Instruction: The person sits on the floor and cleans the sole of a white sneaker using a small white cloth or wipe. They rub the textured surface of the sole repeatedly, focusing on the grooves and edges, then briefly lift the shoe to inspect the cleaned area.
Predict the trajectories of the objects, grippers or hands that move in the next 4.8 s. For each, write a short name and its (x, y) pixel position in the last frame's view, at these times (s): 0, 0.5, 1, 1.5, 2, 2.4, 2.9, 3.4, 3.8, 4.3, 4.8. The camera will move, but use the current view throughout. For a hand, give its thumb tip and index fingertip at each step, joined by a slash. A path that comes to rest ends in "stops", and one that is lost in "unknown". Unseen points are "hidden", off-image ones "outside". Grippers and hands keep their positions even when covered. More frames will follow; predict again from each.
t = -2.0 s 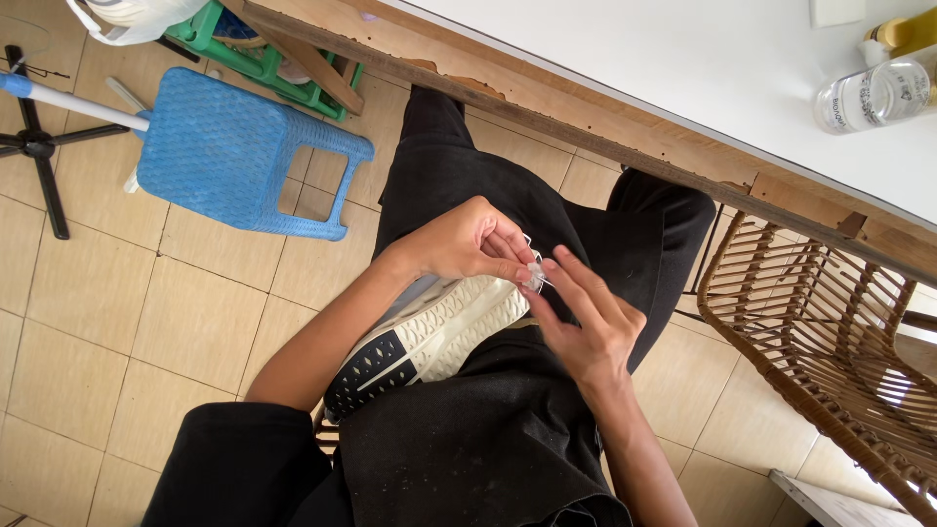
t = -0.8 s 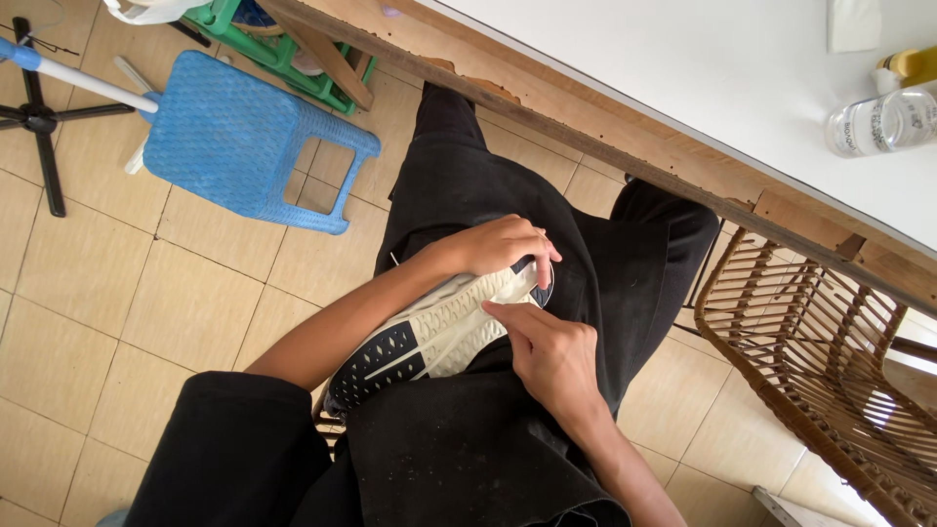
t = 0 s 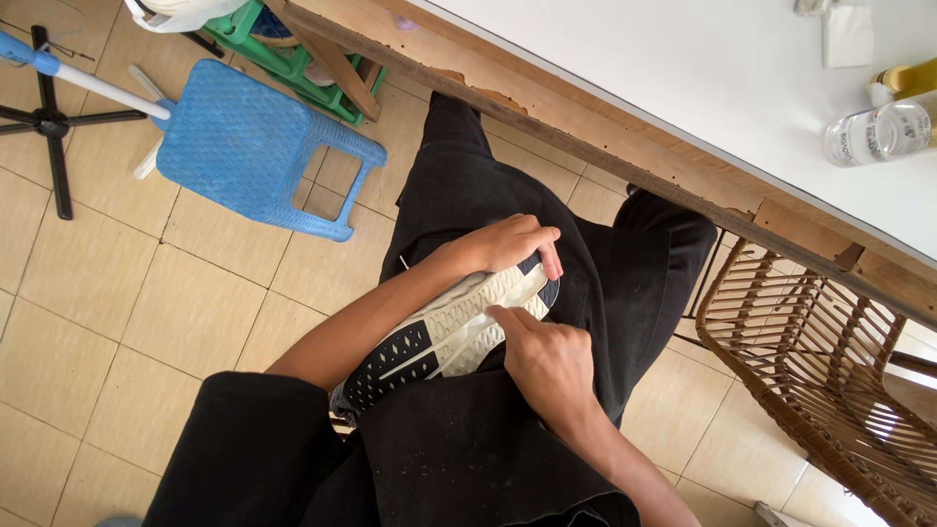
small white wipe: (486, 312) (504, 292) (484, 307) (518, 287) (483, 309) (494, 311) (481, 302) (492, 303) (511, 291) (491, 306) (521, 290)
right hand: (520, 332)/(497, 324) (527, 303)/(511, 305) (512, 319)/(498, 320) (547, 299)/(525, 297) (513, 321)/(498, 322) (519, 318)/(502, 320) (510, 319)/(492, 318) (511, 314)/(499, 316) (547, 304)/(525, 306) (516, 319)/(505, 319) (542, 305)/(528, 304)

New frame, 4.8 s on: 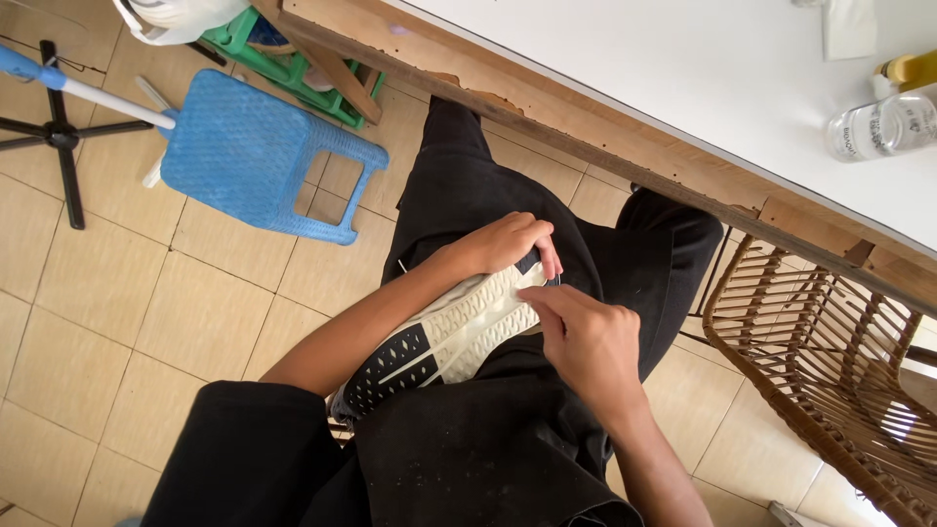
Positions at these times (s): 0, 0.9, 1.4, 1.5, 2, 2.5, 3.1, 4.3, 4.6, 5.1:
small white wipe: (517, 294) (487, 310) (487, 307) (486, 298) (485, 291) (520, 289) (495, 293) (490, 295) (486, 294) (485, 305)
right hand: (538, 309)/(524, 308) (511, 321)/(499, 322) (515, 329)/(497, 324) (513, 314)/(500, 313) (511, 314)/(494, 308) (540, 303)/(526, 303) (512, 308)/(508, 309) (516, 323)/(500, 312) (506, 314)/(499, 311) (501, 320)/(499, 321)

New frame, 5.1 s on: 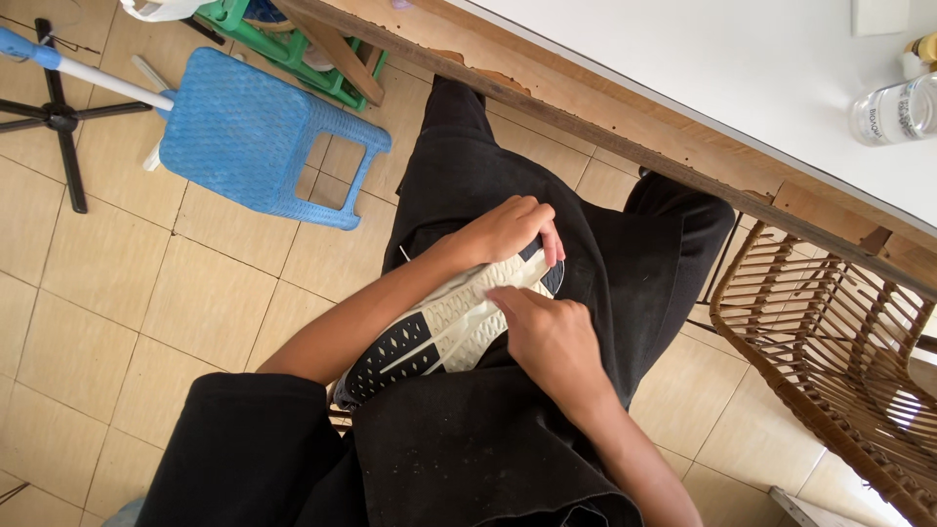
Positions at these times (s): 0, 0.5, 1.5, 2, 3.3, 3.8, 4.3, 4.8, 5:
small white wipe: (485, 293) (492, 289) (486, 285) (482, 282) (486, 305) (478, 295) (485, 303) (511, 304) (490, 306)

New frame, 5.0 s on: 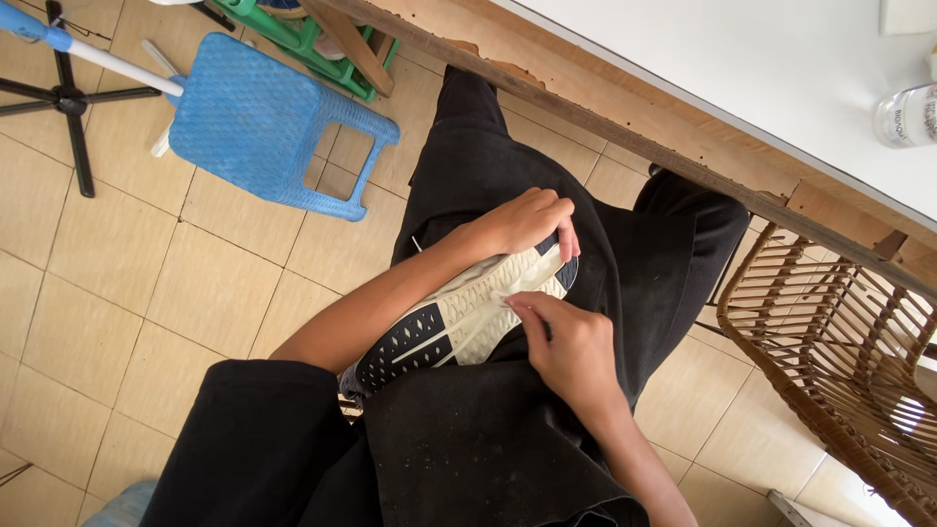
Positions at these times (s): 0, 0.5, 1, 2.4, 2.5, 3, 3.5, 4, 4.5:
small white wipe: (504, 300) (495, 287) (518, 293) (495, 288) (493, 294) (499, 285) (530, 279) (495, 281) (511, 287)
right hand: (511, 309)/(507, 309) (517, 302)/(506, 300) (537, 308)/(530, 305) (514, 301)/(504, 299) (507, 306)/(501, 308) (516, 298)/(508, 297) (549, 299)/(539, 292) (521, 304)/(506, 299) (528, 302)/(517, 294)

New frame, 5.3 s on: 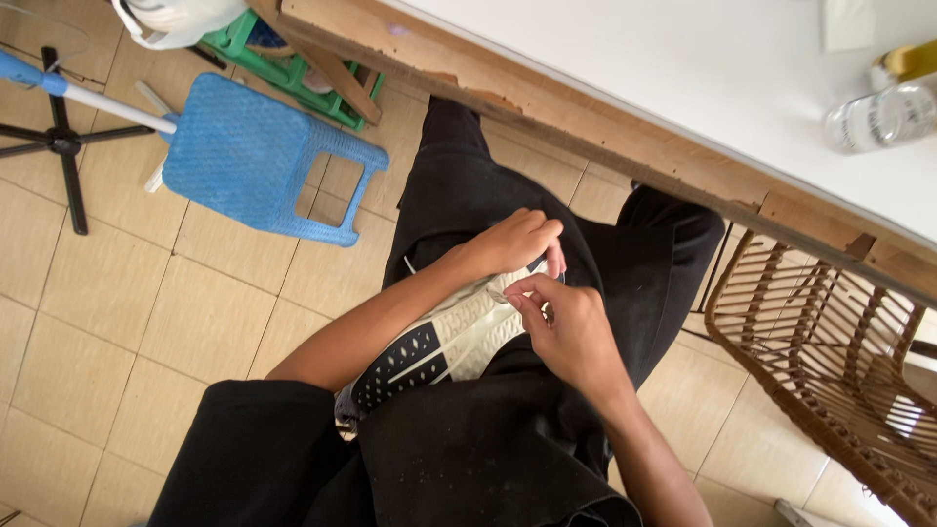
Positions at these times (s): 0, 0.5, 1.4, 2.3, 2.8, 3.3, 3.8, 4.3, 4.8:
small white wipe: (501, 294) (480, 305) (479, 301) (482, 304) (481, 300) (506, 290) (497, 279) (477, 302) (479, 297)
left hand: (566, 236)/(565, 288) (565, 233)/(567, 288) (561, 268)/(568, 275) (556, 267)/(574, 275) (552, 258)/(566, 276) (552, 260)/(571, 269) stops
right hand: (518, 305)/(511, 302) (496, 320)/(490, 317) (492, 316)/(485, 317) (508, 329)/(491, 322) (521, 340)/(492, 311) (521, 304)/(511, 299) (527, 303)/(509, 292) (509, 329)/(491, 317) (501, 316)/(493, 312)

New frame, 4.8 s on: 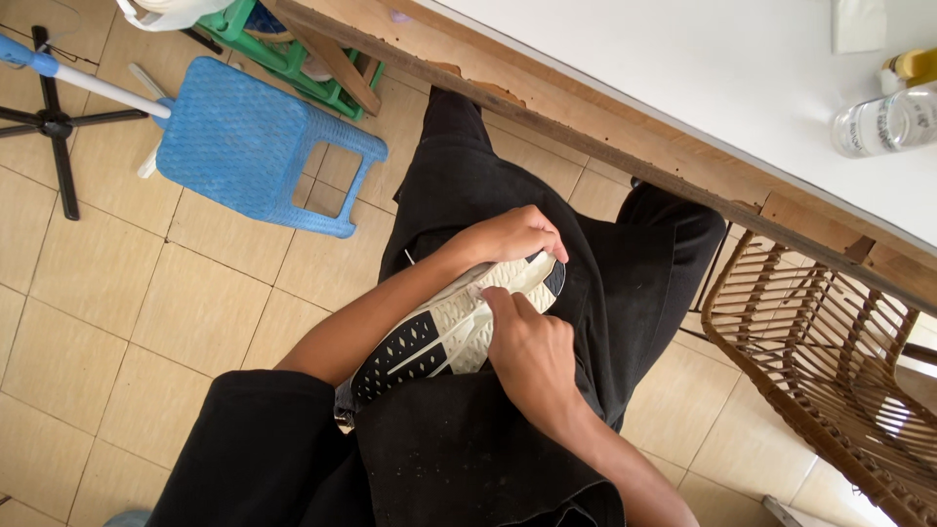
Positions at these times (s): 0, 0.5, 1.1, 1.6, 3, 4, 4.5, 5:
small white wipe: (479, 293) (478, 292) (484, 301) (488, 308) (500, 296) (513, 287) (476, 309) (494, 313)
right hand: (501, 313)/(492, 309) (496, 305)/(491, 306) (497, 312)/(487, 308) (505, 319)/(497, 319) (515, 311)/(505, 308) (528, 301)/(522, 298) (510, 336)/(489, 323) (512, 328)/(504, 323)

